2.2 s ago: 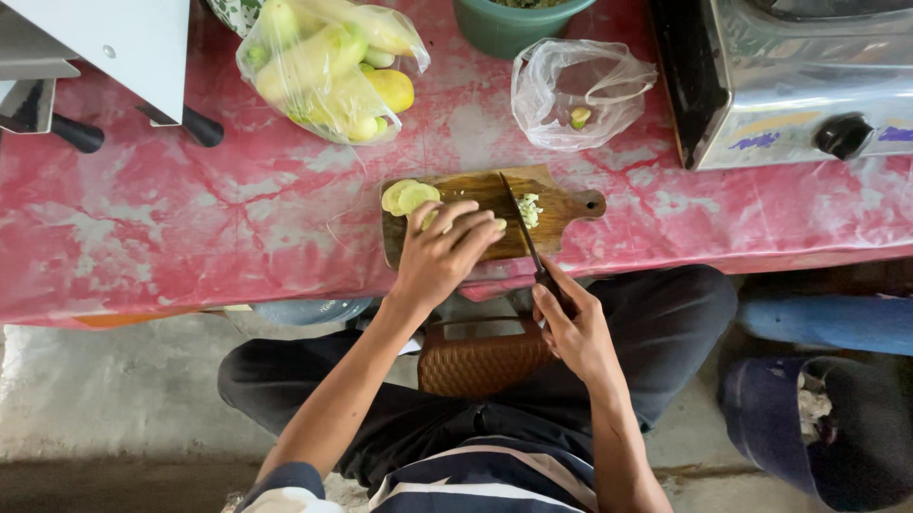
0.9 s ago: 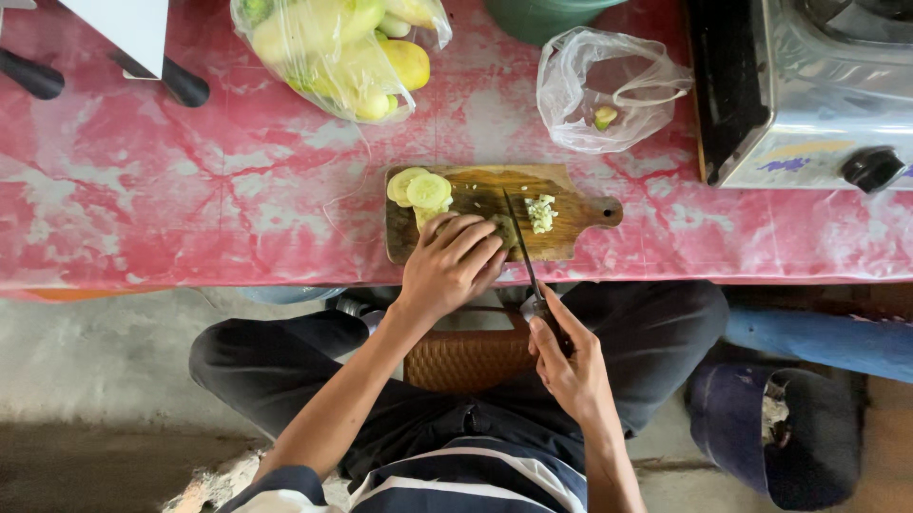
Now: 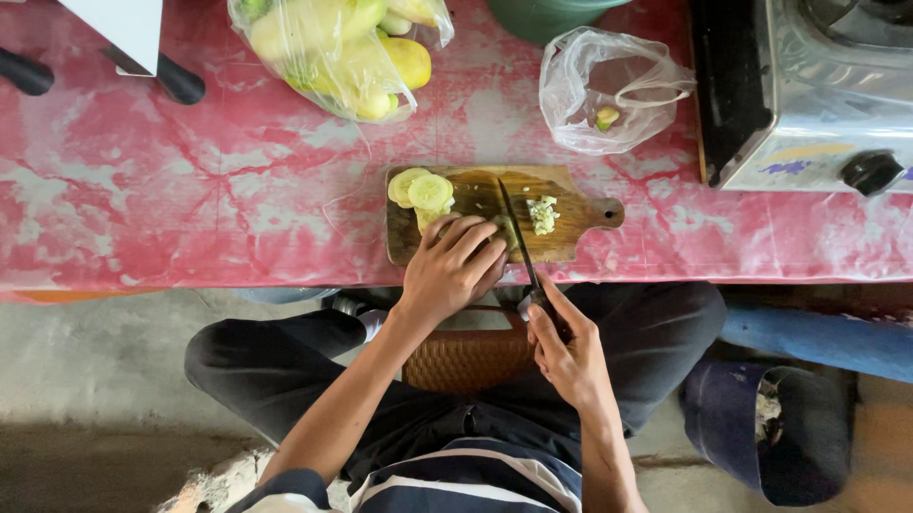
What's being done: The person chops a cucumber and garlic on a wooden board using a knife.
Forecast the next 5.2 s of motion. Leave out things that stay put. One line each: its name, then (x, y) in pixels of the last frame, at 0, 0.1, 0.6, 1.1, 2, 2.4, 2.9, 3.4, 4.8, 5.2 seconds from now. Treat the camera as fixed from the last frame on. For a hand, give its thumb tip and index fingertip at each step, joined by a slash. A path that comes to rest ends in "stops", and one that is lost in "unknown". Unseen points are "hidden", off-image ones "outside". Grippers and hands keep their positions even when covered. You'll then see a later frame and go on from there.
right hand: (531, 312)/(537, 274) (531, 313)/(536, 274) (523, 305)/(531, 265) (530, 310)/(538, 270) (521, 303)/(527, 264) (529, 307)/(535, 267) (526, 310)/(529, 273) (516, 298)/(519, 261) (514, 308)/(519, 270) (528, 312)/(535, 276)

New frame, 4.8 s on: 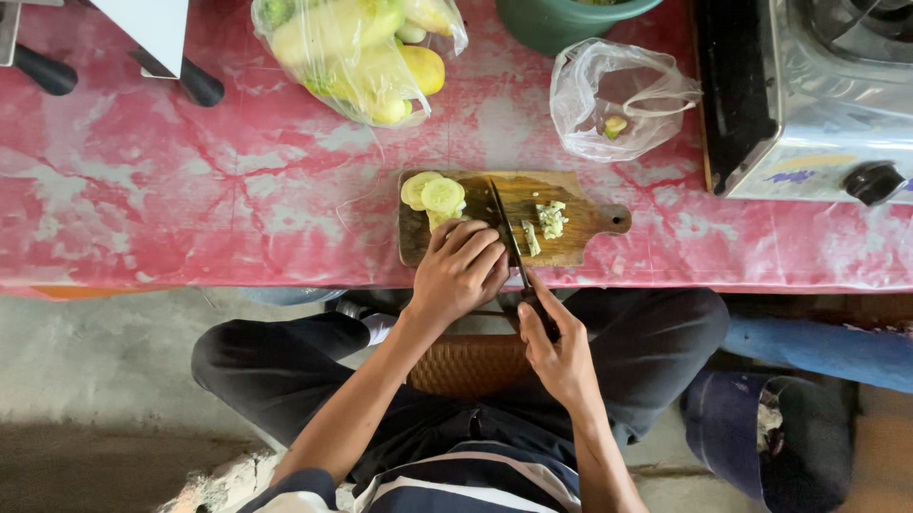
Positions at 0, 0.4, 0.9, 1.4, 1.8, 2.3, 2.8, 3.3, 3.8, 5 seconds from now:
black-handled kitchen knife: (519, 262) (531, 264) (519, 268) (513, 259) (529, 264) (516, 267) (511, 259) (526, 262) (553, 268) (542, 261)
cucumber slice stack: (531, 238) (531, 238) (531, 238) (531, 238) (531, 238) (531, 238) (531, 238) (531, 238) (531, 238) (505, 231)
right hand: (521, 311)/(525, 273) (534, 315)/(541, 279) (525, 319)/(526, 283) (516, 306)/(520, 269) (530, 312)/(539, 279) (524, 316)/(524, 281) (514, 307)/(517, 270) (532, 308)/(537, 275) (553, 317)/(562, 278) (540, 312)/(548, 276)

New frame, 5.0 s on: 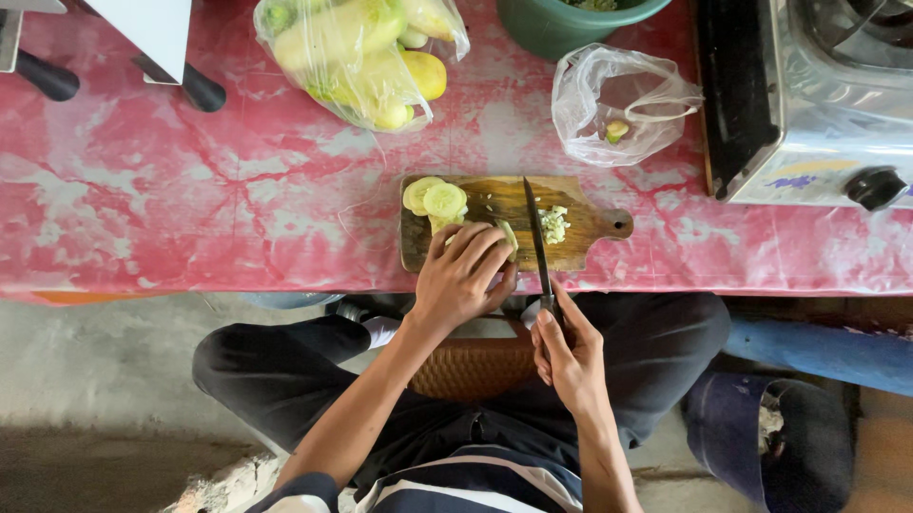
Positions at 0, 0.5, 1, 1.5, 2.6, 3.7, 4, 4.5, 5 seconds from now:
black-handled kitchen knife: (544, 265) (527, 277) (545, 271) (542, 280) (548, 264) (556, 264) (537, 268) (546, 258) (544, 259)
cucumber slice stack: (506, 235) (505, 235) (517, 231) (513, 231) (527, 228) stops
left hand: (508, 261)/(508, 246) (506, 261)/(506, 252) (507, 261)/(514, 243) (510, 259)/(515, 231) (513, 259)/(515, 228) (511, 260)/(516, 230) (512, 259)/(507, 231) (512, 259)/(511, 227) (510, 259)/(514, 228)

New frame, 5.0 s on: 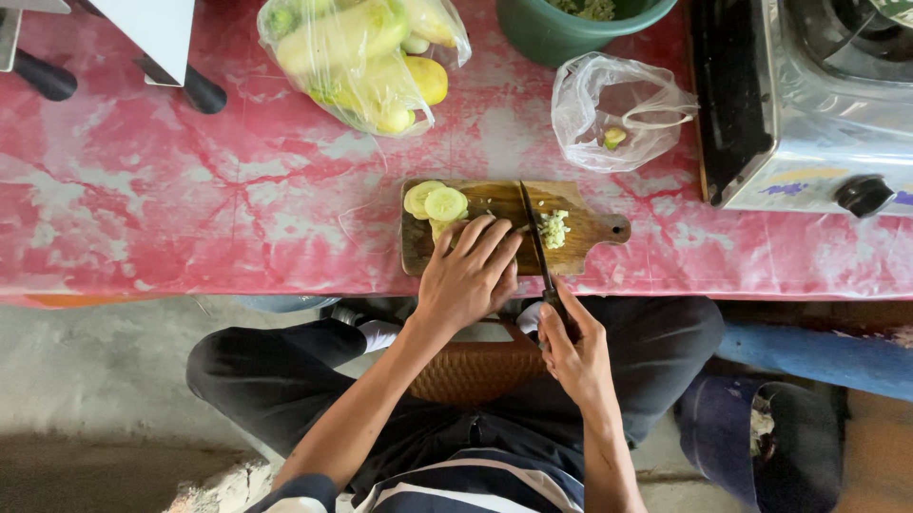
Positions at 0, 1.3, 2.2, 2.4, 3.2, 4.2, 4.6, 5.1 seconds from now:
black-handled kitchen knife: (542, 264) (543, 266) (545, 266) (538, 268) (536, 265) (523, 267) (542, 268) (523, 264)
cucumber slice stack: (522, 229) (523, 230) (521, 233) (519, 234) hidden (506, 239) stops
right hand: (544, 311)/(552, 277) (547, 314)/(552, 278) (543, 315)/(553, 280) (539, 316)/(546, 279) (535, 310)/(548, 275) (523, 315)/(537, 278) (542, 309)/(550, 277) (525, 313)/(539, 277)

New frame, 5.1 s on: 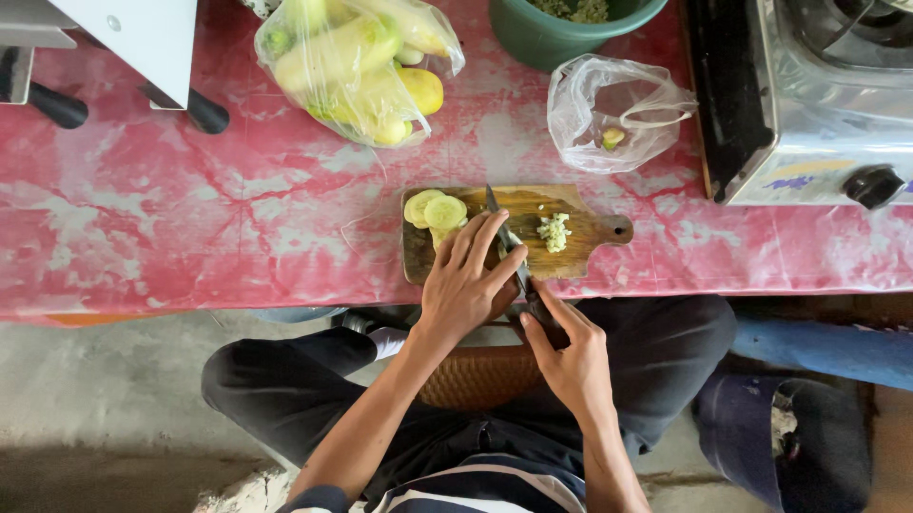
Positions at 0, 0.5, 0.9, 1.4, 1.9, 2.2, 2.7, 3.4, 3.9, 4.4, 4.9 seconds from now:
black-handled kitchen knife: (521, 268) (520, 271) (526, 275) (517, 284) (567, 292) (567, 292) (566, 294) (559, 294) (552, 290) stops
cucumber slice stack: (505, 244) (514, 248) (506, 244) (513, 254) (509, 249) (513, 253) (524, 256) (528, 250) (531, 251) (526, 250) (523, 248)
left hand: (509, 279)/(521, 248) (498, 264)/(511, 225) (509, 269)/(518, 239) (516, 281)/(504, 224) (512, 274)/(512, 263) (514, 281)/(525, 263) stops
right hand: (524, 317)/(538, 280) (525, 323)/(539, 284) (534, 331)/(547, 292) (529, 339)/(541, 297) (570, 344)/(580, 304) (569, 343)/(577, 303) (567, 345)/(572, 307) (562, 343)/(567, 305) (556, 341)/(560, 306) stops

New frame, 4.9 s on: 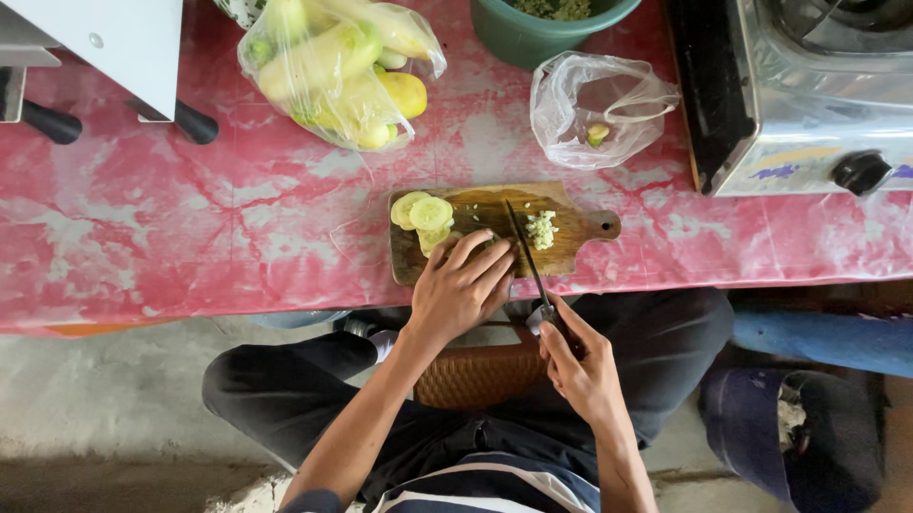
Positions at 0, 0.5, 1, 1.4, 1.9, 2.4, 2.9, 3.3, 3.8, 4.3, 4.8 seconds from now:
left hand: (505, 274)/(507, 255) (503, 275)/(508, 252) (507, 274)/(506, 251) (508, 275)/(509, 249) (505, 274)/(502, 251) (507, 274)/(506, 251) (505, 267)/(493, 242) (508, 270)/(499, 238) (506, 266)/(495, 240) (505, 266)/(500, 232) (509, 268)/(493, 230)

